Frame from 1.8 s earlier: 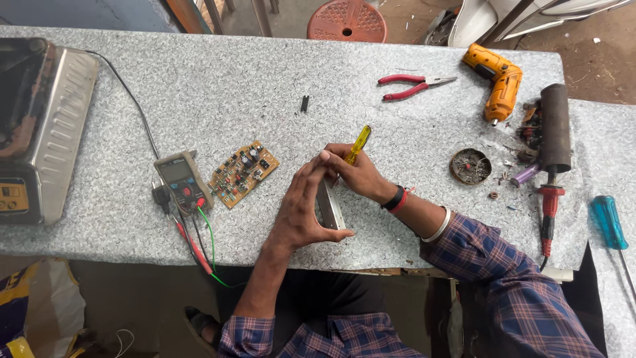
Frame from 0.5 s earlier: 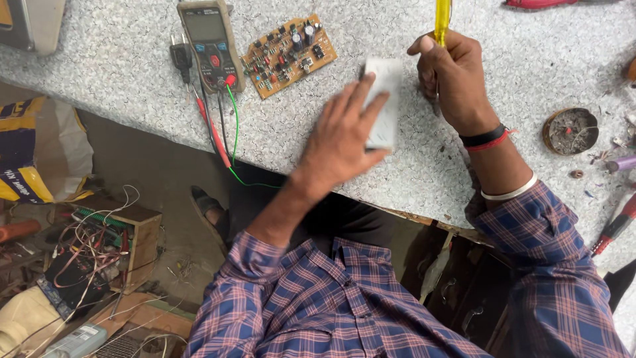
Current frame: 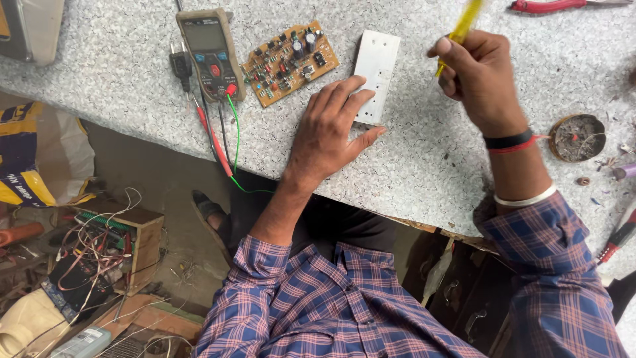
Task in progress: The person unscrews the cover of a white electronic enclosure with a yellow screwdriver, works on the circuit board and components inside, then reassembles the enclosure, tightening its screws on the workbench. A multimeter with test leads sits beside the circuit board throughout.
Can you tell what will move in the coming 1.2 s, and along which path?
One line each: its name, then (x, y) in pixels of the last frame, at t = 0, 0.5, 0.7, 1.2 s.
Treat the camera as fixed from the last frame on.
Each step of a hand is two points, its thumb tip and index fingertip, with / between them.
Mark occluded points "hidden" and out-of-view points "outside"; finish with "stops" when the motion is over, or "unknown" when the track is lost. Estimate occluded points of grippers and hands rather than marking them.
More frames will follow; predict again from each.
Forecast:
yellow screwdriver: (456, 38) (417, 79) (415, 90) (418, 98)
right hand: (445, 44)/(433, 58) (432, 80)/(421, 65) (414, 98)/(408, 79) (408, 105)/(408, 97)

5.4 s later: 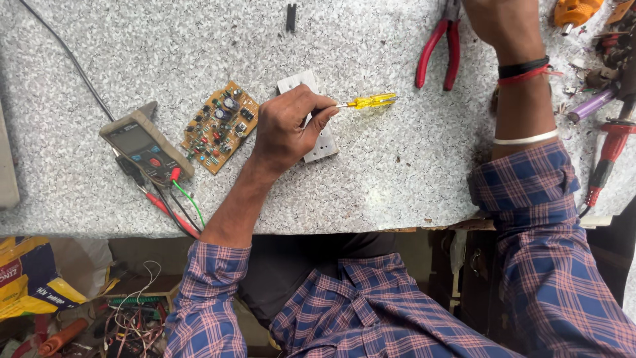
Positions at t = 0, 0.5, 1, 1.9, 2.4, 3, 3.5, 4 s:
yellow screwdriver: (360, 103) (363, 105) (369, 106) (370, 118) stops
red-handled needle-nose pliers: (445, 32) (438, 37) (432, 40) (449, 29) stops
small thin wire piece: hidden hidden hidden (338, 91) (346, 88) (331, 80) (333, 85) (329, 75)
left hand: (337, 111)/(331, 107) (341, 115)/(334, 111) (348, 117)/(338, 116) (334, 95)/(331, 89) (337, 101)/(338, 92) (326, 97)/(328, 86) (329, 97)/(331, 83) (322, 90)/(323, 76)

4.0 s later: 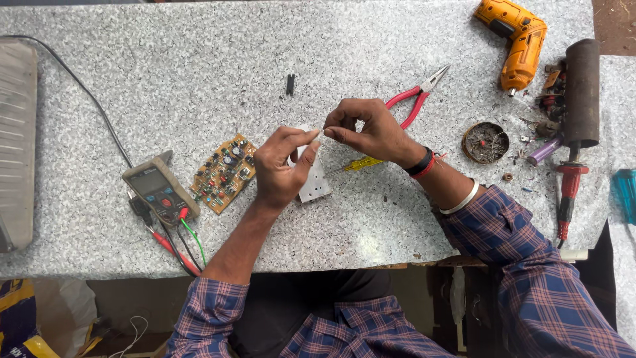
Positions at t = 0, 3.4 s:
right hand: (327, 134)/(329, 130) (377, 142)/(381, 138)

